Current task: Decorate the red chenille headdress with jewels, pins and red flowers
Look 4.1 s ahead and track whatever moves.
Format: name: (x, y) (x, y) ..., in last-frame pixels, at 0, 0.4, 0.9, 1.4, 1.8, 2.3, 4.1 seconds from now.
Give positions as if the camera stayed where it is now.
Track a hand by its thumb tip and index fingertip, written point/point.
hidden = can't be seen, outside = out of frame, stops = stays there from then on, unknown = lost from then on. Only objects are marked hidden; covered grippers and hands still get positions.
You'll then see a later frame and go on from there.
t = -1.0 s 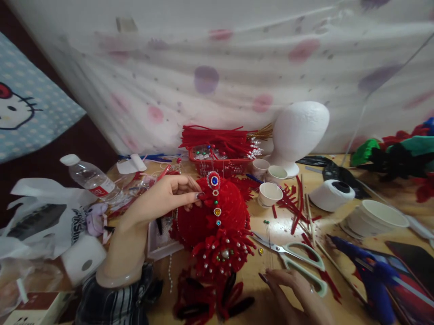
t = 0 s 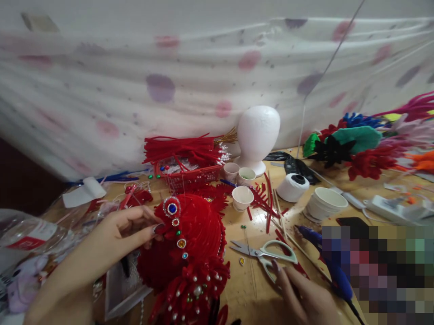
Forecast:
long wooden stick: (300, 250) (300, 250) (273, 216) (270, 228) (289, 243) (288, 241) hidden
blue hot glue gun: (329, 253) (329, 253) (329, 253) (329, 253) (329, 253) (329, 253) (340, 286)
left hand: (155, 230)/(160, 228) (158, 230)/(160, 228) (161, 227)/(166, 226) (160, 226)/(166, 226) (159, 227)/(165, 223) (161, 227)/(166, 219) (160, 226)/(160, 216)
right hand: (280, 269)/(277, 277) (287, 236)/(283, 228) (285, 225)/(281, 221) (280, 216)/(273, 207) (307, 256)/(302, 250) (312, 259)/(304, 259) (344, 307)/outside

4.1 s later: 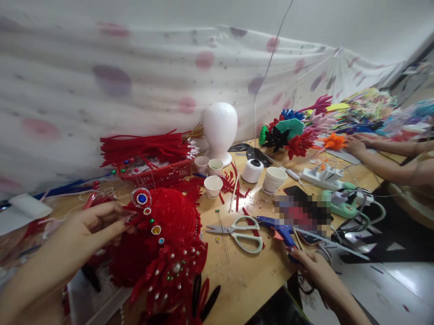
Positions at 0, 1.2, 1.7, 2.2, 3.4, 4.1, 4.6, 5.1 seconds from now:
long wooden stick: hidden (270, 229) hidden hidden (142, 264) (141, 267) (155, 269) (219, 230)
blue hot glue gun: (281, 229) (270, 216) (258, 204) stops
left hand: (132, 223)/(130, 214) (134, 221)/(139, 216) (134, 218)/(139, 217) (135, 218)/(138, 218) (132, 223)/(134, 220) (132, 227)/(136, 222) (131, 226)/(139, 217) (128, 237)/(128, 204)
right hand: (289, 246)/(298, 266) (271, 239)/(282, 246) unknown

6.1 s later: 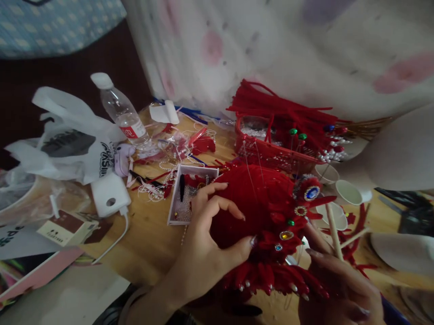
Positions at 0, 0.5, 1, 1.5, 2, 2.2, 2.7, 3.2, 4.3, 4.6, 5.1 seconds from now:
long wooden stick: hidden hidden (334, 250) (317, 254) (319, 275) (321, 279) (325, 284) (326, 288) outside outside hidden
left hand: (247, 233)/(238, 220) (252, 236)/(239, 223) (243, 225)/(243, 221) (196, 210)/(205, 221) (210, 211)/(203, 194) (259, 211)/(256, 190) (261, 213)/(255, 206) (233, 199)/(236, 196) (208, 210)/(207, 225) (24, 233)/(39, 241) unknown

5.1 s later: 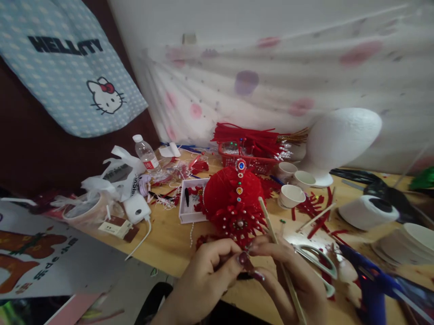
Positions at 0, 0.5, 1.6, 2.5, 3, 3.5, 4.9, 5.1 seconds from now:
long wooden stick: (281, 260) (337, 285) (341, 262) (355, 281) (366, 280) (364, 280) (359, 285) (359, 284)
left hand: (250, 255)/(246, 276) (301, 270)/(287, 291) (296, 237)/(301, 256) (311, 274)/(312, 285) (319, 270)/(311, 290) (309, 252)/(304, 273) (313, 264)/(314, 283) (312, 262)/(308, 281)
right hand: (253, 268)/(252, 256) (295, 272)/(300, 278) (315, 248)/(309, 248) (317, 279)/(319, 283) (333, 278)/(337, 288) (332, 260)/(316, 254) (330, 263)/(329, 273) (334, 265)/(332, 274)

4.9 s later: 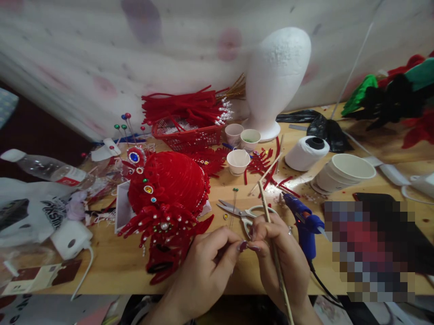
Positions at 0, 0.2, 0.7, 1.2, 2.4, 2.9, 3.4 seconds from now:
long wooden stick: (276, 253) (276, 252) (274, 250) (268, 251) (303, 255) (302, 239) (222, 205)
left hand: (241, 241)/(245, 257) (239, 239)/(239, 258) (232, 238)/(238, 248) (233, 240)/(240, 254) (204, 193)/(232, 189) unknown
right hand: (251, 238)/(253, 247) (254, 239)/(256, 247) (241, 238)/(244, 242) (242, 238)/(246, 245) (270, 233)/(267, 227) (277, 207)/(265, 203) (213, 197)/(207, 214)

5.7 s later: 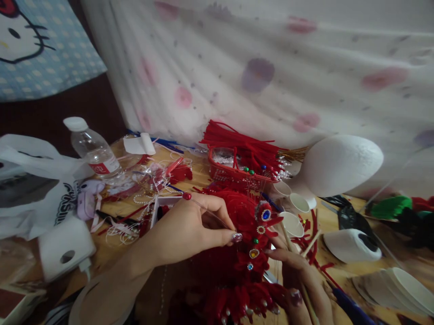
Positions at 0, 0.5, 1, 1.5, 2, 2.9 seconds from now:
long wooden stick: (298, 269) (298, 271) (299, 276) (299, 280) (299, 281) (301, 288)
red-headed pin: (198, 203) (204, 208) (220, 189) hidden hidden hidden
left hand: (237, 238)/(231, 236) (241, 245)/(236, 243) (243, 235)/(238, 231) (244, 218)/(237, 222) (245, 220)/(236, 227) (241, 224)/(235, 222)
right hand: (286, 288)/(268, 257) (286, 290)/(266, 258) (279, 283)/(263, 255) (274, 277)/(263, 256) (274, 275)/(262, 257) (275, 271)/(260, 260)

